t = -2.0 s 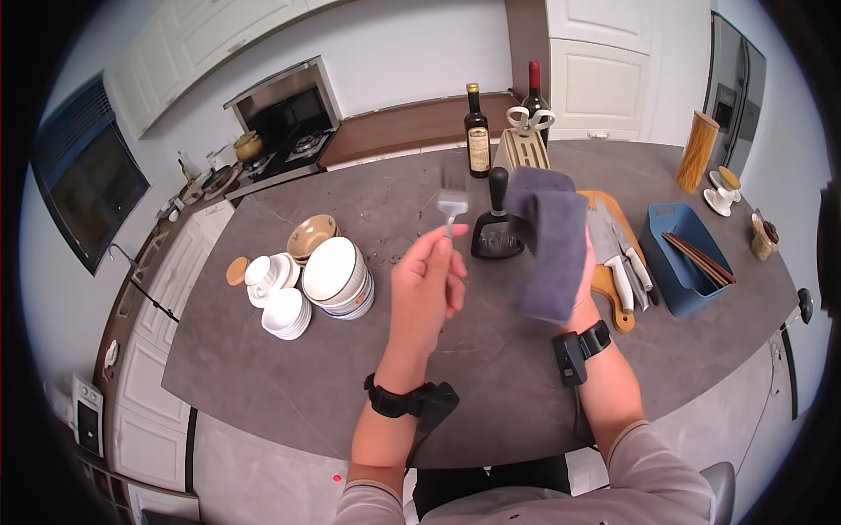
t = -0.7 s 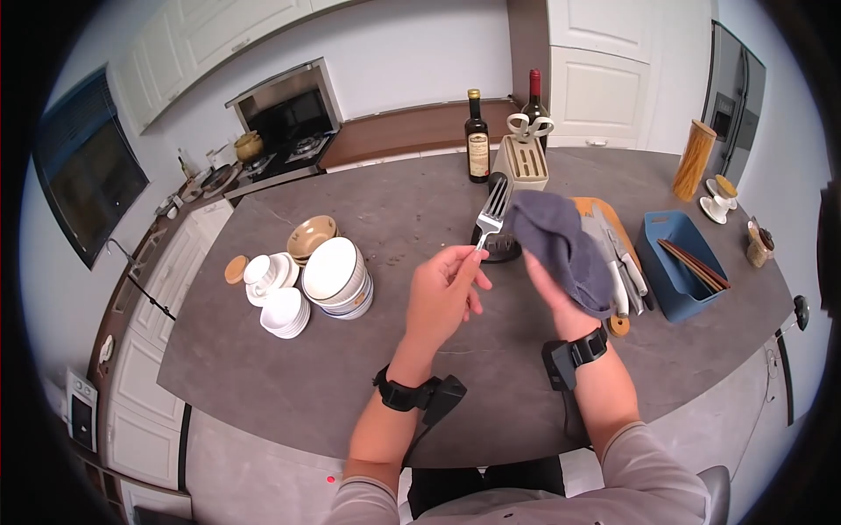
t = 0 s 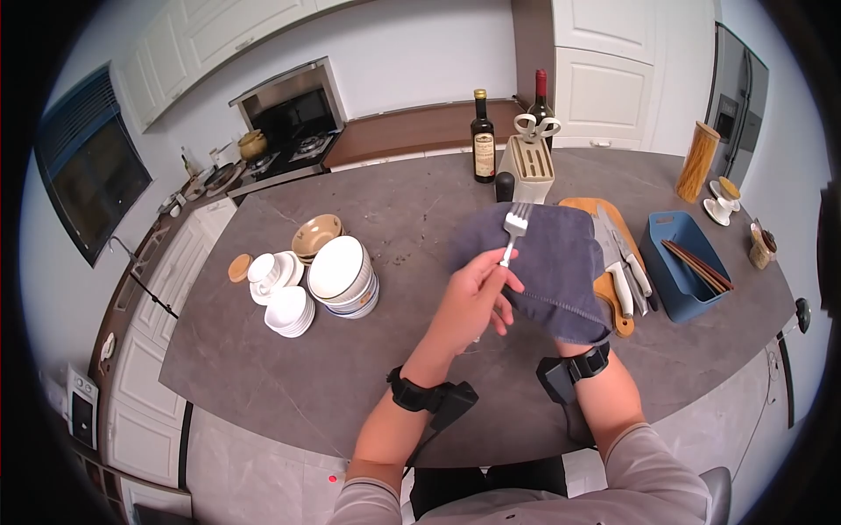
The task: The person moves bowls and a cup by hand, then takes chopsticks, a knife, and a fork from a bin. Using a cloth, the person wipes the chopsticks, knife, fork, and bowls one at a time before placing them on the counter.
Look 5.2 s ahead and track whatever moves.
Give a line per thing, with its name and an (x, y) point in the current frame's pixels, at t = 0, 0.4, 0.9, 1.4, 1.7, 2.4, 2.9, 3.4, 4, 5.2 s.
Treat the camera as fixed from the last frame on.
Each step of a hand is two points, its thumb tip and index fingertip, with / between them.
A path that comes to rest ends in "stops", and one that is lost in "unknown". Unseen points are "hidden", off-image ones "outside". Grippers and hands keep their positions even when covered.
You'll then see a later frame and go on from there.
silver fork: (507, 255) (523, 266) (527, 267) (527, 270) (522, 276) (522, 272) (516, 257) (520, 253) (511, 261) (527, 252)
gray-purple cloth: (545, 265) (549, 264) (551, 264) (563, 257) (556, 261) (558, 257) (537, 273) (540, 277) (541, 283) (544, 276)
left hand: (506, 270)/(516, 257) (511, 284)/(521, 283) (506, 292)/(517, 294) (508, 294)/(515, 297) (509, 300)/(513, 308) (502, 300)/(512, 298) (494, 288)/(504, 283) (499, 287)/(512, 281) (495, 287)/(509, 286) (499, 299)/(504, 277)
right hand: (529, 257)/(531, 238) (528, 261)/(528, 243) (540, 232)/(525, 230) (588, 208)/(555, 211) (578, 218)/(548, 218) (576, 211)/(550, 211) (535, 240)/(512, 234) (544, 241)/(528, 224) (512, 269)/(512, 242) (532, 252)/(514, 239)

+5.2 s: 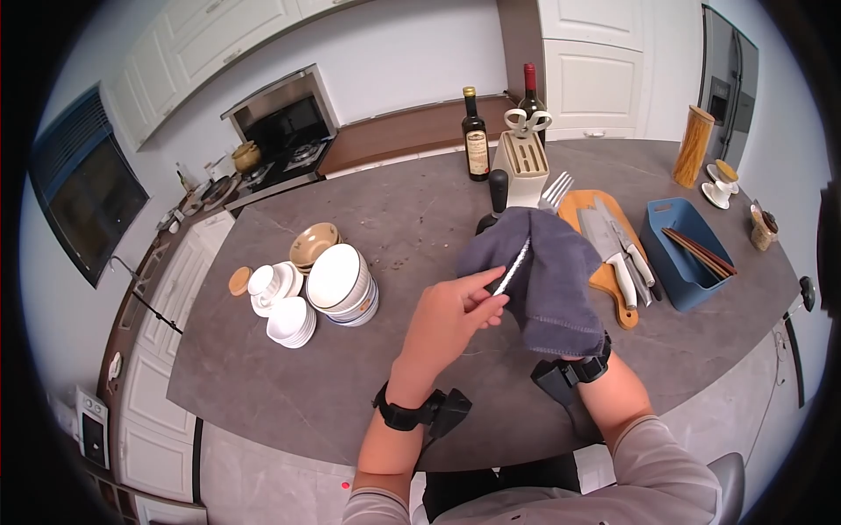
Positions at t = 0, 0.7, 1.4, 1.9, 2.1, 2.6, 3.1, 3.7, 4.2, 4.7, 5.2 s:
silver fork: (523, 251) (539, 254) (518, 263) (451, 260) (423, 271) (400, 255) (322, 228) (513, 270) (517, 282) (536, 284) (525, 212)
gray-purple cloth: (543, 273) (561, 263) (541, 278) (504, 325) (504, 328) (500, 330) (511, 316) (540, 268) (551, 273) (575, 263) (529, 287)
left hand: (497, 300)/(501, 277) (516, 297)/(525, 287) (509, 294)/(513, 294) (454, 254)/(465, 251) (387, 239)/(405, 233) (389, 242)/(400, 232) (350, 241)/(360, 228) (513, 297)/(513, 307) (515, 296)/(517, 317) (522, 314)/(518, 338) (507, 287)/(512, 306)
right hand: (528, 250)/(510, 237) (538, 276)/(530, 257) (515, 283)/(514, 260) (472, 322)/(459, 298) (468, 328)/(450, 302) (468, 336)/(456, 315) (478, 313)/(473, 274) (521, 263)/(518, 232) (521, 271)/(532, 232) (562, 224)/(551, 218) (494, 297)/(498, 267)

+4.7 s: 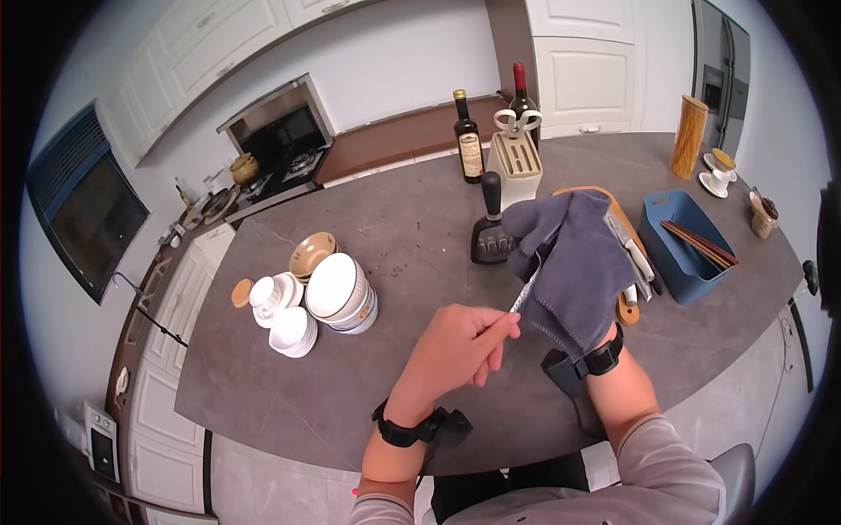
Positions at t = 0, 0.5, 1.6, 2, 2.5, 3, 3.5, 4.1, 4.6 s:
silver fork: (528, 286) (516, 214) (532, 278) (528, 281) (385, 346) (503, 332) hidden hidden (683, 259)
gray-purple cloth: (569, 262) (523, 289) (570, 258) (560, 265) (491, 346) (505, 361) (505, 361) (505, 361) (490, 352)
left hand: (515, 317)/(512, 341) (500, 290)/(506, 308) (510, 314)/(522, 317) (501, 333)/(516, 336) (388, 401)/(405, 394) (503, 376)/(519, 373) (518, 421)/(528, 423) (516, 430)/(523, 429) (298, 297)/(297, 306)
right hand: (552, 224)/(541, 219) (487, 300)/(490, 271) (561, 215)/(545, 205) (562, 210)/(544, 209) (470, 340)/(474, 321) (506, 356)/(486, 353) (712, 226)/(708, 223) (714, 236)/(713, 239) (497, 417)/(486, 376)

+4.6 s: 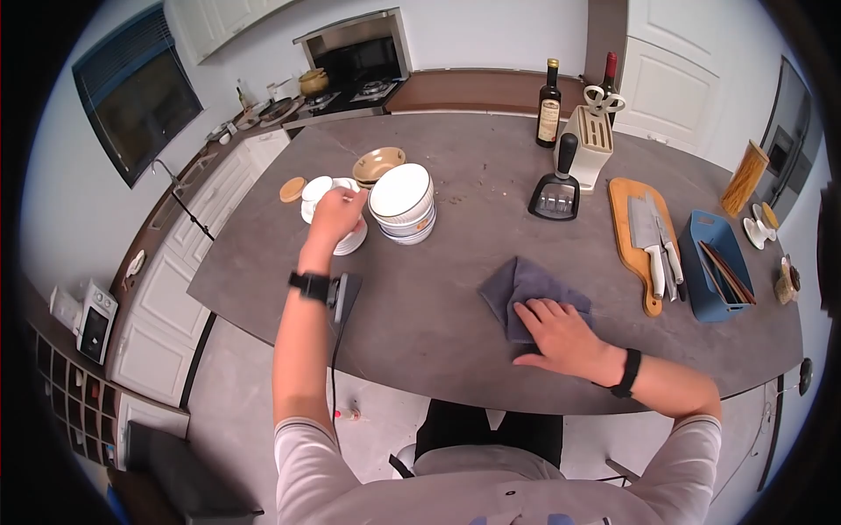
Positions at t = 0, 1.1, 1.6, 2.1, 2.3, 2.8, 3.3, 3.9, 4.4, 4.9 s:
gray-purple cloth: (528, 294) (552, 286) (564, 235) (542, 266) (544, 262) (549, 226) (565, 218) (548, 232) (547, 238) (568, 253)
small white square bowl: (346, 232) (326, 216) (496, 286) (532, 219) (535, 218) (545, 187) (551, 190) (545, 192) (538, 189) (540, 229)
left hand: (366, 192)/(359, 203) (310, 205)/(303, 202) (486, 262)/(491, 265) (539, 220)/(546, 218) (539, 226)/(547, 213) (532, 181)/(529, 178) (542, 192)/(541, 196) (536, 188)/(537, 174) (538, 190)/(536, 176) (539, 218)/(541, 207)
right hand: (521, 354)/(525, 309) (569, 269)/(555, 277) (573, 207)/(558, 218) (545, 241)/(551, 224) (547, 229)/(546, 221) (570, 192)/(570, 188) (580, 189)/(578, 183) (567, 198)/(565, 193) (548, 203)/(547, 192) (563, 205)/(558, 201)

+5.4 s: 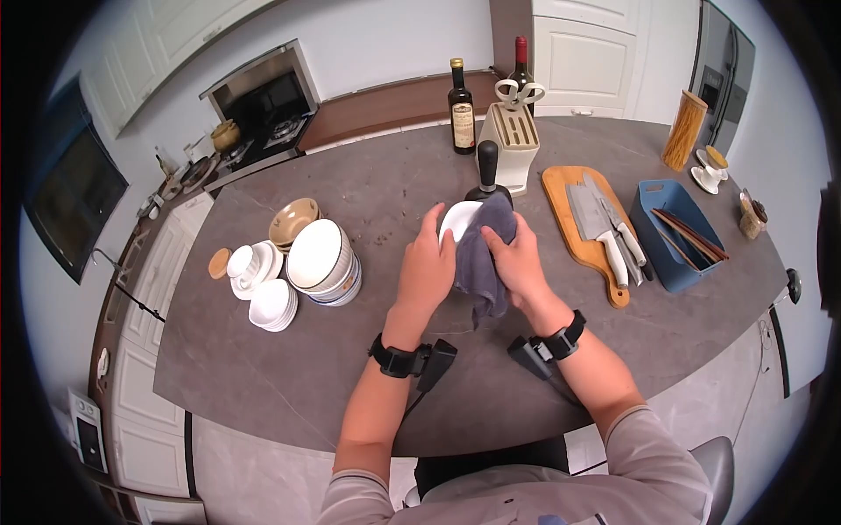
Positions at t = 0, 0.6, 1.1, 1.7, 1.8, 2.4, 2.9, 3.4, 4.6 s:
gray-purple cloth: (482, 256) (477, 248) (480, 273) (523, 255) (524, 265) (518, 282) (529, 271) (539, 267) (478, 262)
small white square bowl: (461, 226) (450, 228) (463, 216) (471, 233) (468, 235) (474, 238) (481, 244) (494, 251) (467, 220)
left hand: (448, 228)/(439, 204) (452, 235)/(451, 224) (458, 235)/(452, 211) (450, 228)/(457, 237) (452, 229)/(452, 241) (464, 225)/(470, 239) (469, 224)/(470, 241) (482, 229)/(482, 249) (456, 230)/(435, 241)
right hand: (485, 226)/(490, 214) (473, 242)/(479, 213) (469, 238)/(459, 232) (510, 216)/(482, 200) (476, 258)/(472, 224) (472, 275)/(470, 242) (481, 270)/(487, 229) (496, 259)/(489, 224) (507, 220)/(487, 215)

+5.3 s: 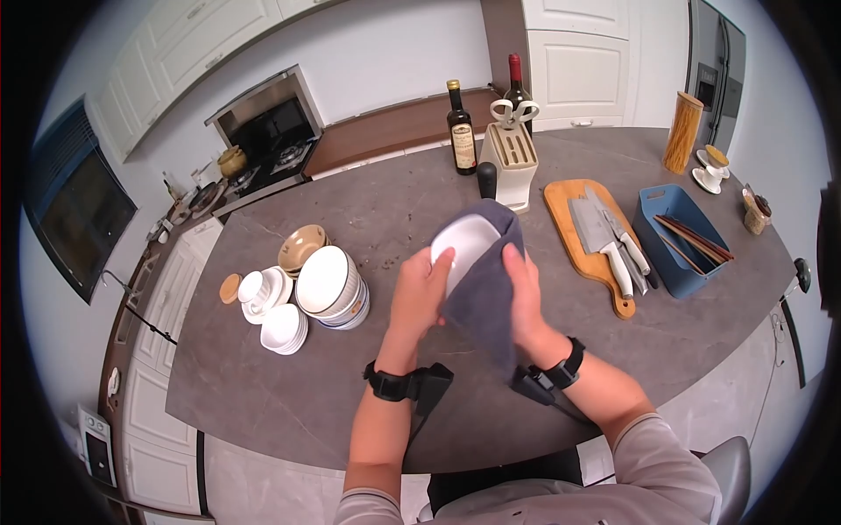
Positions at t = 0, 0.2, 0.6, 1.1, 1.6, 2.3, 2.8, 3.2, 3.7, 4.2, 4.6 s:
gray-purple cloth: (486, 285) (494, 281) (479, 289) (486, 287) (505, 281) (516, 267) (515, 270) (486, 282) (503, 285) (506, 295) (512, 279)
small white square bowl: (464, 247) (476, 247) (464, 248) (475, 244) (465, 260) (478, 255) (484, 244) (467, 242) (471, 258) (474, 285) (491, 249)
left hand: (450, 251)/(453, 269) (459, 251)/(461, 264) (459, 248)/(457, 270) (472, 251)/(475, 261) (464, 252)/(465, 262) (472, 250)/(462, 251) (471, 255)/(459, 243) (457, 250)/(453, 247) (465, 253)/(456, 260) (472, 269)/(475, 261) (471, 252)/(481, 255)
right hand: (501, 249)/(468, 249) (511, 256)/(502, 223) (495, 261)/(487, 231) (493, 261)/(499, 217) (492, 246)/(479, 225) (504, 239)/(496, 218) (532, 232)/(519, 209) (498, 268)/(503, 220) (501, 251)/(493, 219) (505, 244)/(475, 232) (533, 267)/(514, 217)

